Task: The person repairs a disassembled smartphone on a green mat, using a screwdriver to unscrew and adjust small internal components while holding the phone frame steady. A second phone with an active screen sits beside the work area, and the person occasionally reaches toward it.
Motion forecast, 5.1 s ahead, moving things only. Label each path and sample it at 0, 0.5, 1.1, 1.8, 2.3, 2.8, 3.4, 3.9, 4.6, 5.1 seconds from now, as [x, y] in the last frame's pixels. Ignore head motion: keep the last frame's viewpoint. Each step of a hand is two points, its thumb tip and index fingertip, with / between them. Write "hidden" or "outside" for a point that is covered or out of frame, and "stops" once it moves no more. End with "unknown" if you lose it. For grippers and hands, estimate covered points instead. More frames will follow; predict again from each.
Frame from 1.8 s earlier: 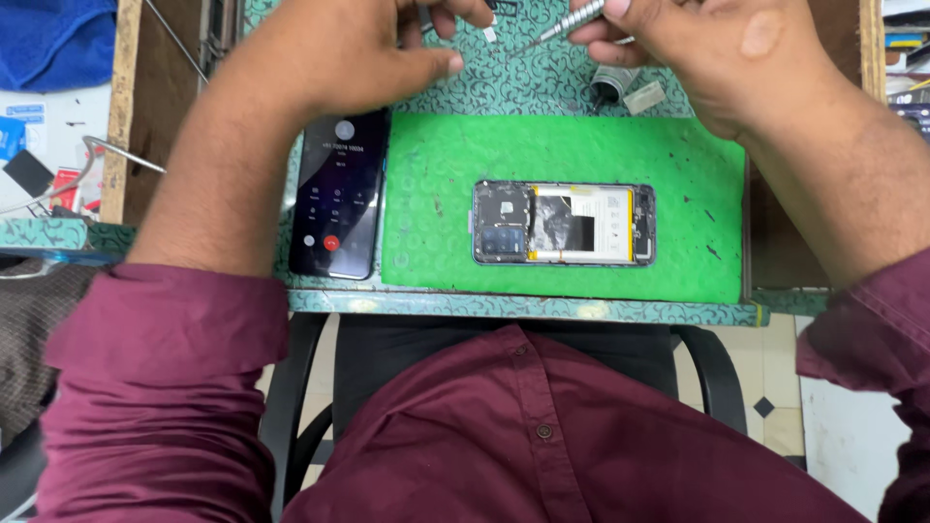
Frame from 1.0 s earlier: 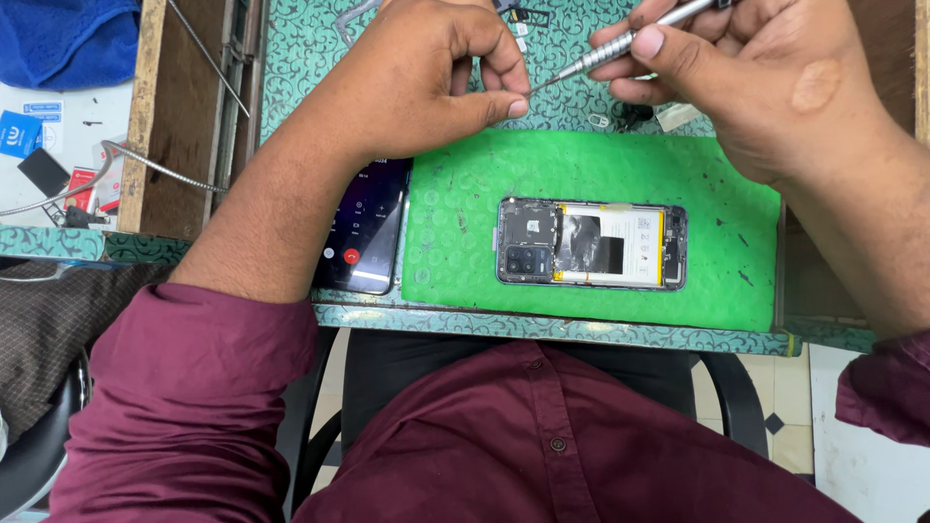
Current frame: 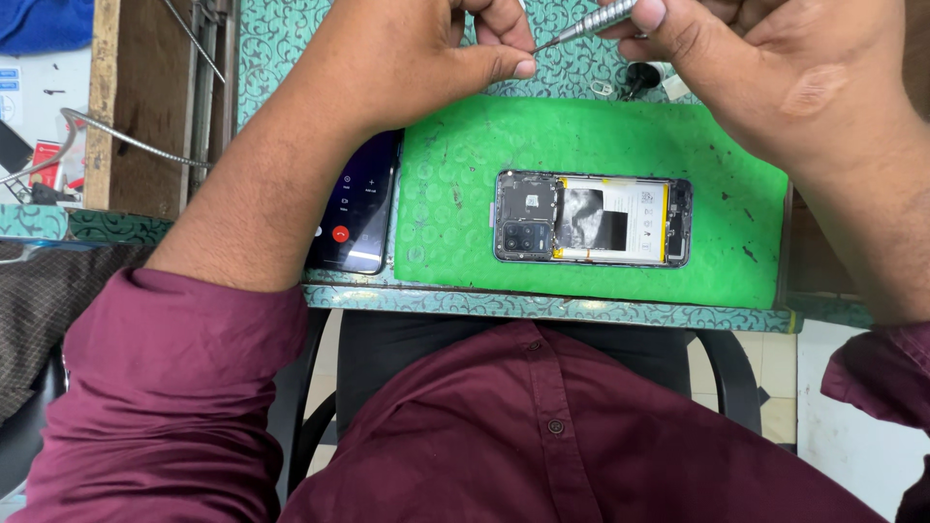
silver precision screwdriver: [622, 9] [594, 54] [598, 92] [574, 125] [580, 119] [577, 121] [579, 131] [612, 22] [608, 18] [618, 11]
left hand: [530, 74]/[516, 52] [520, 135]/[511, 108] [509, 100]/[503, 91] unknown
right hand: outside [612, 53]/[603, 46] [588, 111]/[572, 60] [572, 158]/[535, 111] [571, 152]/[552, 100] [564, 165]/[546, 120] [558, 171]/[532, 127] [619, 3]/outside outside outside

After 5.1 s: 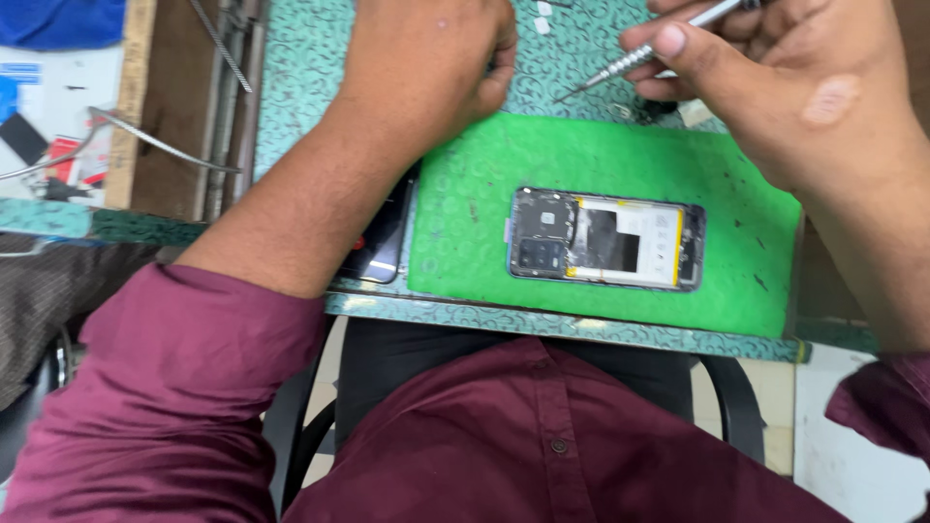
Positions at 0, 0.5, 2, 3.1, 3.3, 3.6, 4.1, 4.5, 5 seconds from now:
silver precision screwdriver: [654, 48] [674, 20] outside [718, 28] [716, 33] [712, 45] [654, 97] [650, 117] [639, 129]
left hand: [492, 65]/[491, 61] [549, 42]/[524, 17] [552, 51]/outside [574, 109]/[559, 64] [570, 116]/[548, 73] [564, 131]/[535, 93] [554, 118]/[553, 87] [568, 93]/[551, 130] outside/[501, 153]
right hand: [668, 26]/[668, 14] outside outside [714, 21]/outside [696, 59]/outside [685, 80]/outside [651, 134]/[663, 56] [646, 156]/[650, 62] [634, 175]/[647, 45]

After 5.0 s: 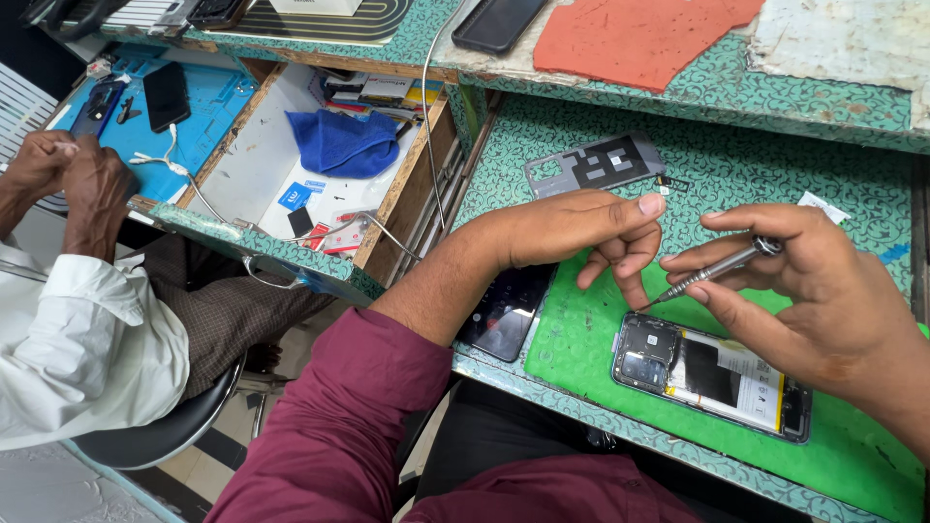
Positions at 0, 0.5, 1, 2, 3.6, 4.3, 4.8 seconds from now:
silver precision screwdriver: [712, 270] [704, 274] [683, 300] [669, 300] hidden hidden [639, 329]
left hand: [652, 192]/[615, 271] [645, 190]/[607, 276] [662, 209]/[613, 301] [663, 225]/[619, 294] [617, 188]/[615, 207] [634, 229]/[678, 200] [628, 225]/[666, 184]
right hand: [710, 301]/[716, 223] [694, 300]/[707, 240] [670, 326]/[664, 278] [664, 323]/[659, 270] [636, 354]/[631, 325] [656, 357]/[618, 319] [639, 357]/[596, 309]

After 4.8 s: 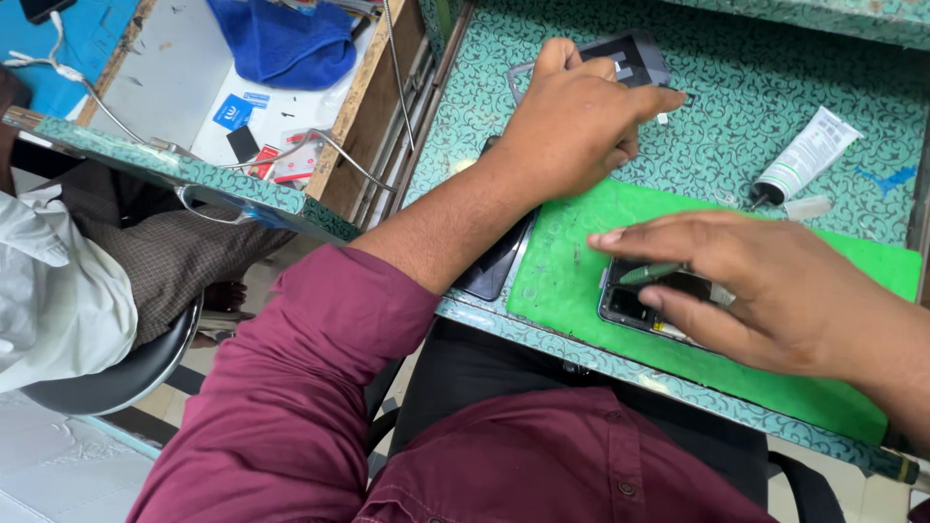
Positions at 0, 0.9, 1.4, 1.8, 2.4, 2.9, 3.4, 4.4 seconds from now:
silver precision screwdriver: [650, 273] [783, 135] [803, 116] [823, 106] [850, 113] [855, 130] [835, 173] [738, 218]
left hand: [629, 148]/[680, 95] [641, 123]/[663, 39] [661, 123]/[685, 47] [680, 117]/[687, 60] [694, 138]/[692, 48] [701, 164]/[702, 95] [685, 221]/[663, 186] [632, 228]/[664, 222]
right hand: [647, 305]/[599, 251] [779, 138]/[812, 91] [798, 110]/[835, 67] [834, 100]/[854, 78] [863, 115]/[877, 84] [862, 144]/[869, 106] [805, 207]/[837, 123] [712, 246]/[719, 186]

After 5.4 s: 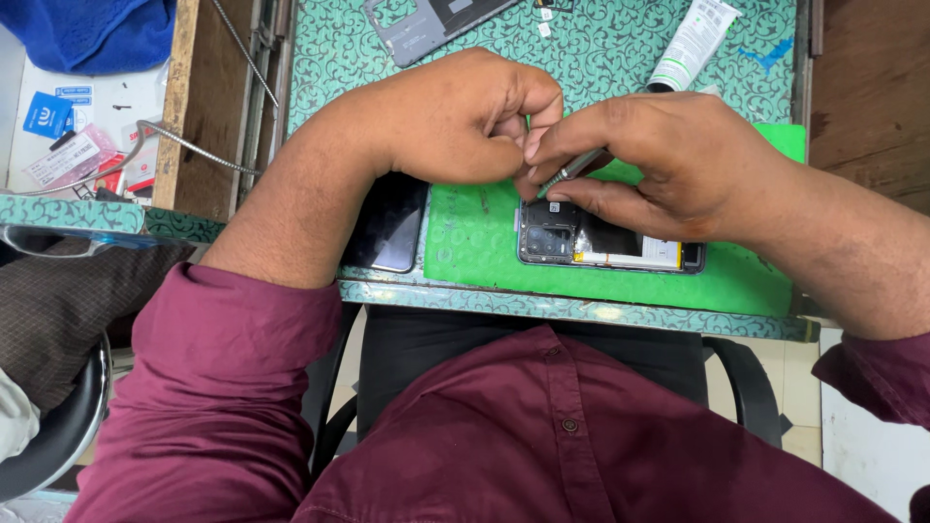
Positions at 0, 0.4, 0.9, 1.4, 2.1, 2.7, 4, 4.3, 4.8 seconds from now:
silver precision screwdriver: [578, 166] [582, 149] [582, 158] [582, 158] [579, 162] [568, 171] [588, 145] [602, 122] [634, 78]
left hand: [517, 158]/[532, 156] [511, 143]/[540, 137] [518, 147]/[549, 137] [513, 145]/[546, 135] [516, 145]/[547, 137] [503, 157]/[542, 143] [513, 207]/[514, 182] [519, 195]/[517, 169] [532, 156]/[535, 132]
right hand: [561, 199]/[548, 154] [568, 188]/[556, 123] [562, 195]/[549, 131] [561, 199]/[547, 129] [556, 201]/[536, 134] [549, 207]/[527, 138] [566, 178]/[561, 96] [572, 146]/[590, 72] [613, 104]/[638, 36]

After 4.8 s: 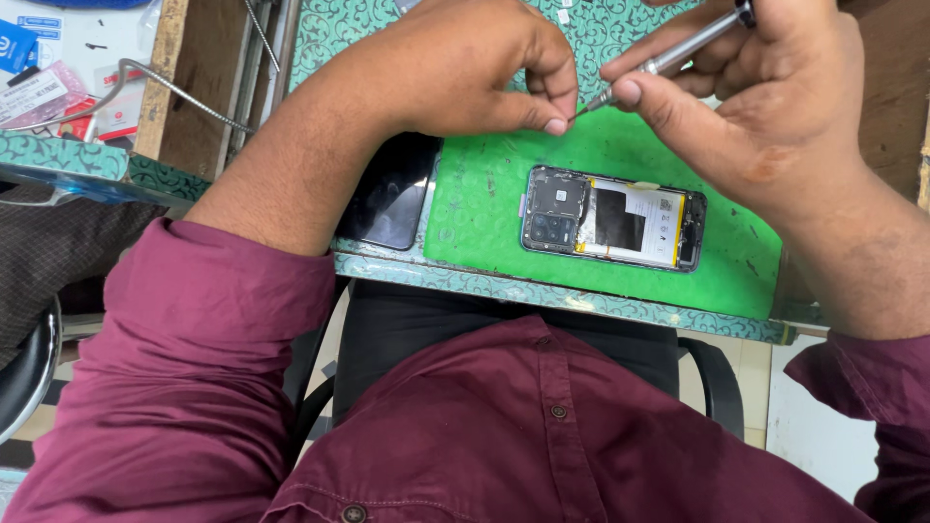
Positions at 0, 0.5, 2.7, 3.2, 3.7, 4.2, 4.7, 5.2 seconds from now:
silver precision screwdriver: [668, 58] [671, 40] [610, 113] [574, 151] [572, 141] [590, 148] [625, 178] [655, 196]
left hand: [552, 133]/[556, 109] [571, 93]/[558, 78] unknown
right hand: [643, 84]/[679, 14] [674, 53]/[680, 40] [587, 142]/[581, 66] [571, 181]/[540, 124] [580, 169]/[535, 119] [582, 175]/[552, 113] [612, 211]/[575, 154] [635, 233]/[604, 165]

